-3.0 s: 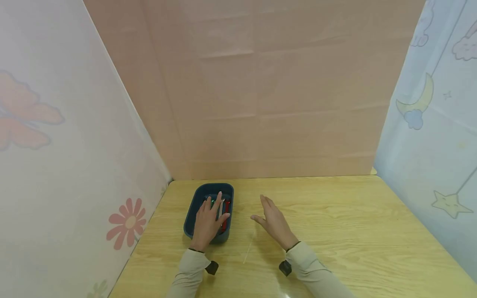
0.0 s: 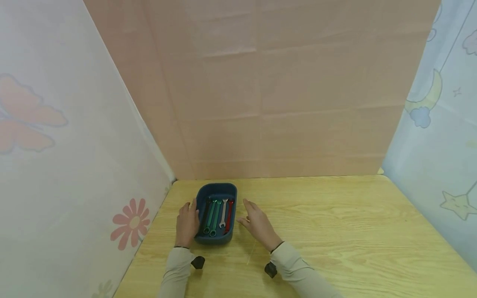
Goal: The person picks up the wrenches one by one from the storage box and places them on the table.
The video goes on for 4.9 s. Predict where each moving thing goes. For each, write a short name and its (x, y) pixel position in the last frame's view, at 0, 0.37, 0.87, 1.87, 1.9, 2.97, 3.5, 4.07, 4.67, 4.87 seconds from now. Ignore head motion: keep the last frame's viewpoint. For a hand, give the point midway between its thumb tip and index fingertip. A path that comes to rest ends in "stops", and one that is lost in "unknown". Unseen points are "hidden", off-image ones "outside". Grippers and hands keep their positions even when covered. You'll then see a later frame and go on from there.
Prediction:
right hand: (244, 211) (243, 212) (237, 211) (229, 215) (229, 215) (226, 216) (225, 215) stops

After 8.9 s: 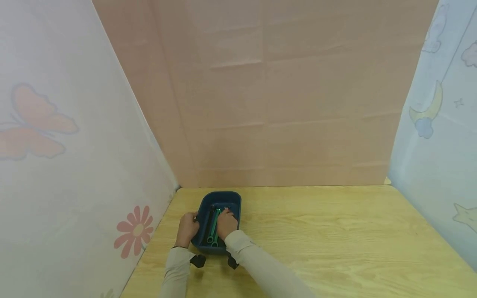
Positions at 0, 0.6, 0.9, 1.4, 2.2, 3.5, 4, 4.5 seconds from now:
red wrench: hidden hidden (228, 222) (228, 221) (229, 219) (232, 214) (235, 212) (237, 211)
right hand: (227, 219) (227, 221) (227, 220) (227, 220) (228, 217) (234, 208) (234, 206) (238, 206)

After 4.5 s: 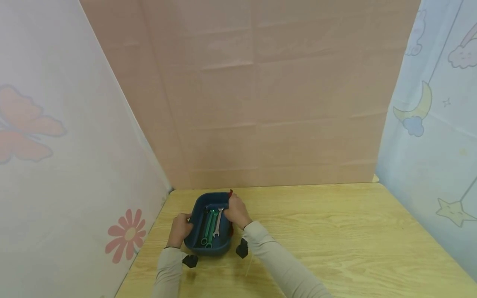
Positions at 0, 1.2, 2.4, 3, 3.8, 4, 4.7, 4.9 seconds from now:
red wrench: (231, 212) (239, 215) (244, 221) (246, 224) stops
right hand: (233, 207) (242, 209) (246, 217) (247, 220) (247, 222) stops

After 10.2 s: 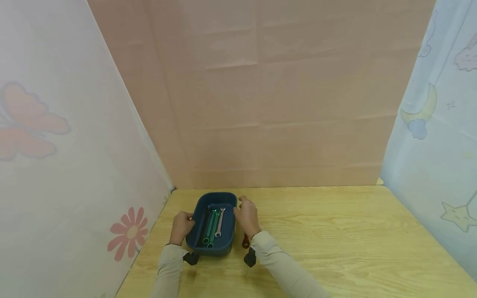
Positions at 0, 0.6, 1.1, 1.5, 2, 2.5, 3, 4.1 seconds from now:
right hand: (239, 205) (234, 205) (230, 207) (228, 208) (227, 211) (225, 213) (222, 214) (219, 220)

